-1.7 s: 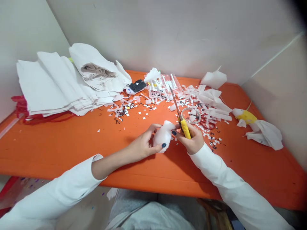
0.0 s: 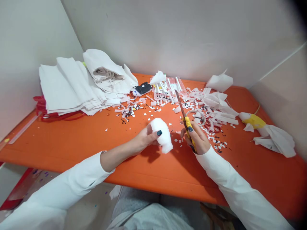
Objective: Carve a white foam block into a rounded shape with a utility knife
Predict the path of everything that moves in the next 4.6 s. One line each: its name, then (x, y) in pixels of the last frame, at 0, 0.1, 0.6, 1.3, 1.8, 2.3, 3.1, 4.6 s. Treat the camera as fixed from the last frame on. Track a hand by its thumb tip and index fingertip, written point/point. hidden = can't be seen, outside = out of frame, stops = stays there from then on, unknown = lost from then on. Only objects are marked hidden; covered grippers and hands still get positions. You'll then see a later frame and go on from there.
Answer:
white foam piece: (162, 134) (159, 133) (161, 135) (162, 121) (164, 127) (165, 131) (164, 132) (163, 130)
yellow utility knife: (187, 121) (186, 121) (174, 133) (187, 115) (176, 132) (173, 135) (174, 133) (191, 117)
left hand: (161, 133)/(166, 126) (159, 132)/(164, 127) (159, 130)/(161, 133) (162, 116)/(166, 118) (159, 119)/(169, 118) (158, 123)/(164, 133) (163, 123)/(166, 131) (168, 132)/(171, 127)
right hand: (187, 128)/(181, 124) (188, 130)/(183, 124) (178, 144)/(175, 134) (190, 126)/(187, 117) (183, 138)/(179, 128) (182, 141)/(178, 129) (181, 139)/(178, 128) (188, 127)/(190, 121)

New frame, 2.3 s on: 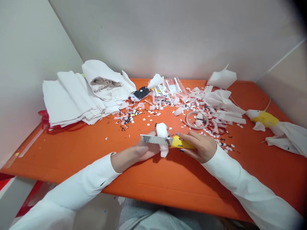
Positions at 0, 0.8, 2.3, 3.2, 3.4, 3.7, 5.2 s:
white foam piece: (163, 139) (162, 140) (161, 137) (166, 132) (161, 127) (160, 126) (160, 135)
yellow utility knife: (174, 141) (175, 138) (192, 120) (189, 123) (187, 126) (185, 130) (176, 143)
left hand: (155, 131)/(162, 140) (161, 130)/(165, 138) (166, 140)/(171, 133) (165, 133)/(164, 126) (159, 126)/(167, 126) (156, 121)/(166, 123) (159, 123)/(170, 128)
right hand: (183, 147)/(178, 134) (182, 145)/(178, 132) (188, 131)/(190, 124) (194, 133)/(191, 125) (191, 134)/(189, 127) (190, 139)/(188, 130) (184, 149)/(179, 137)

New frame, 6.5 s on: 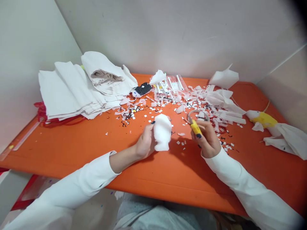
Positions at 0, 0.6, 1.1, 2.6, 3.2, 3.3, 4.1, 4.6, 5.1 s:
white foam piece: (163, 132) (168, 135) (167, 132) (163, 132) (163, 132) (163, 132) (172, 143) (170, 139) (167, 133)
yellow utility knife: (193, 124) (185, 129) (183, 134) (183, 131) (186, 128) (182, 135) (196, 125) (206, 115) (194, 121)
left hand: (159, 123)/(171, 127) (170, 133)/(174, 133) (174, 140)/(168, 141) (170, 136)/(168, 141) (172, 134)/(169, 131) (171, 135)/(168, 135) (180, 148)/(178, 148) (176, 140)/(172, 133) (174, 139)/(170, 129)
right hand: (195, 135)/(191, 126) (190, 138)/(188, 128) (192, 139)/(187, 129) (190, 138)/(187, 129) (192, 136)/(190, 126) (191, 140)/(186, 130) (181, 138)/(186, 132) (195, 126)/(199, 123) (197, 128)/(194, 122)

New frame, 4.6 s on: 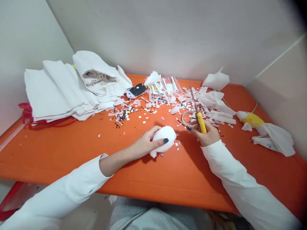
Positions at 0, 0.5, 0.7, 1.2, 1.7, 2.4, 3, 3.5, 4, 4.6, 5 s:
white foam piece: (164, 140) (161, 134) (160, 132) (158, 132) (159, 132) (159, 131) (159, 131) (159, 134) (157, 138) stops
yellow utility knife: (199, 116) (188, 122) (182, 126) (180, 127) (180, 128) (175, 133) (175, 133) (176, 137) (177, 138) (174, 139) (174, 138)
left hand: (169, 140)/(166, 134) (167, 140)/(164, 130) (161, 131)/(163, 135) (154, 122)/(167, 133) (166, 136)/(166, 134) (163, 137)/(161, 141) (160, 138)/(160, 139) (164, 143)/(166, 139) (166, 142)/(165, 146) (164, 145)/(166, 146) (162, 144)/(164, 143)
right hand: (188, 127)/(192, 124) (190, 129)/(188, 123) (186, 136)/(183, 130) (183, 136)/(182, 129) (183, 137)/(182, 129) (182, 140)/(180, 130) (183, 140)/(180, 130) (184, 143)/(180, 132) (185, 144)/(180, 133) (183, 145)/(179, 136) (183, 145)/(179, 135)

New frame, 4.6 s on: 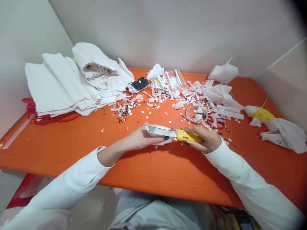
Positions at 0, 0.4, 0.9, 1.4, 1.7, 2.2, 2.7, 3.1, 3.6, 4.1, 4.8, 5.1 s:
white foam piece: (160, 134) (159, 132) (159, 131) (159, 130) (164, 133) (170, 141) (170, 143) (170, 139) (169, 131) (158, 120) (166, 130) (172, 128)
yellow utility knife: (178, 134) (178, 133) (179, 134) (177, 134) (198, 115) (191, 118) (185, 119) (213, 106) (203, 109) (199, 112) (192, 116) (192, 115)
left hand: (168, 141)/(170, 142) (166, 139)/(168, 139) (164, 137)/(168, 134) (165, 138)/(168, 134) (169, 139)/(167, 135) (176, 149)/(171, 145) (174, 149)/(171, 147) (175, 149)/(175, 135) (171, 134)/(170, 124) (160, 121)/(157, 116) (167, 135)/(163, 132) (171, 144)/(169, 116)
right hand: (187, 140)/(183, 131) (187, 140)/(183, 130) (187, 140)/(182, 131) (186, 141)/(182, 132) (187, 133)/(187, 121) (178, 138)/(181, 128) (176, 143)/(179, 131) (196, 119)/(201, 115) (193, 123)/(195, 117) (190, 125)/(192, 119) (186, 131)/(183, 121) (183, 133)/(183, 122)

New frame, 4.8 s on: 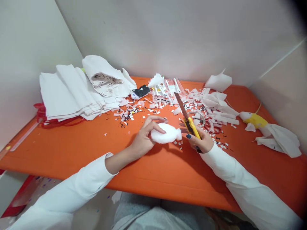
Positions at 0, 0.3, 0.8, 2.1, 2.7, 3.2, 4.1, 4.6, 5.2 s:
white foam piece: (166, 134) (171, 132) (169, 132) (162, 137) (163, 139) (161, 137) stops
yellow utility knife: (189, 121) (190, 120) (192, 118) (175, 135) (177, 134) (177, 133) (176, 132) (174, 130) (179, 131)
left hand: (166, 138)/(162, 135) (170, 147)/(168, 121) (168, 141)/(163, 124) (170, 140)/(169, 136) (170, 141)/(170, 140) (168, 138)/(167, 138) (169, 138)/(167, 140) (166, 139)/(165, 140) (166, 137)/(163, 136)
right hand: (184, 135)/(181, 125) (182, 137)/(182, 126) (184, 133)/(184, 123) (183, 141)/(181, 131) (185, 140)/(183, 130) (185, 138)/(182, 129) (183, 138)/(181, 128) (183, 137)/(181, 129) (186, 137)/(183, 129)

